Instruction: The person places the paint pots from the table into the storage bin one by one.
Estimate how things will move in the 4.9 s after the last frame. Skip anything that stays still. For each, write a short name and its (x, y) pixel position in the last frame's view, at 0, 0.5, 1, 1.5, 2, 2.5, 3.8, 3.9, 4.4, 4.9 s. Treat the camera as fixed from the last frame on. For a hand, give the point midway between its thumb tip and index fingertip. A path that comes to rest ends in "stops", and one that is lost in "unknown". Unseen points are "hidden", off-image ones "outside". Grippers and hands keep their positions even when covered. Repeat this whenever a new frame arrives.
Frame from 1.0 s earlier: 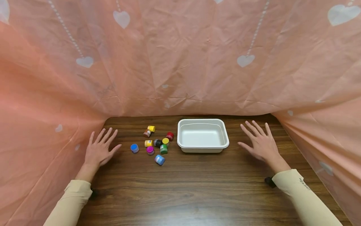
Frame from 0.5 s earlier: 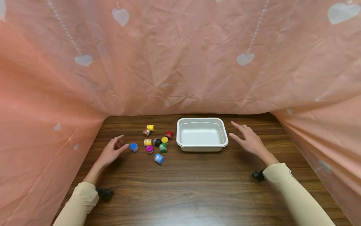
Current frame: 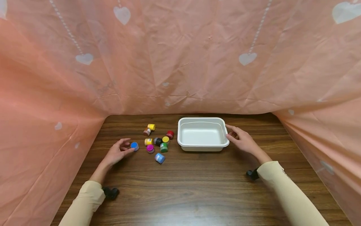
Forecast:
dark blue paint pot: (134, 146) (134, 146) (134, 146) (134, 146) (135, 144) (144, 139) (183, 130) (186, 130) (202, 130) (210, 131)
left hand: (136, 144) (138, 145) (138, 145) (138, 145) (139, 143) (148, 138) (188, 130) (192, 130) (207, 130) (215, 130)

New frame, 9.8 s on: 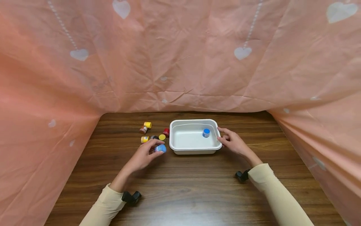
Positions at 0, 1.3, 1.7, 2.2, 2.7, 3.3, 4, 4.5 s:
light blue paint pot: (161, 149) (194, 133) (199, 132) (204, 132) (207, 135) (207, 137) stops
left hand: (167, 148) (199, 133) (205, 131) (208, 132) (212, 135) stops

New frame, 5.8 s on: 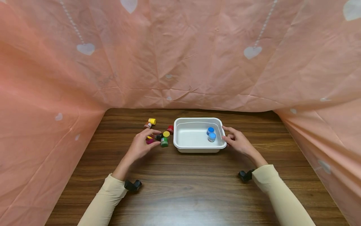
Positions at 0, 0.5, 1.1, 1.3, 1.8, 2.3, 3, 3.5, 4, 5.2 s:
magenta paint pot: (150, 141) (150, 141) (150, 142) (150, 142) (151, 144) (151, 140) (156, 133) (156, 135) (160, 136) (182, 134)
left hand: (164, 138) (160, 140) (157, 143) (157, 143) (156, 144) (155, 140) (157, 133) (161, 134) (165, 135) (188, 135)

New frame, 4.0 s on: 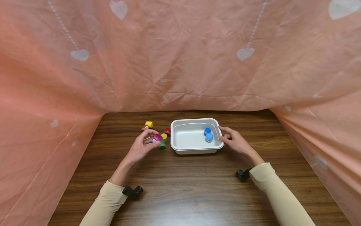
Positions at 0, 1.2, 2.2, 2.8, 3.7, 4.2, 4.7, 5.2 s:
magenta paint pot: (157, 139) (179, 136) (196, 136) (204, 137) (210, 140) (210, 140) stops
left hand: (162, 138) (185, 137) (202, 137) (209, 138) (215, 141) stops

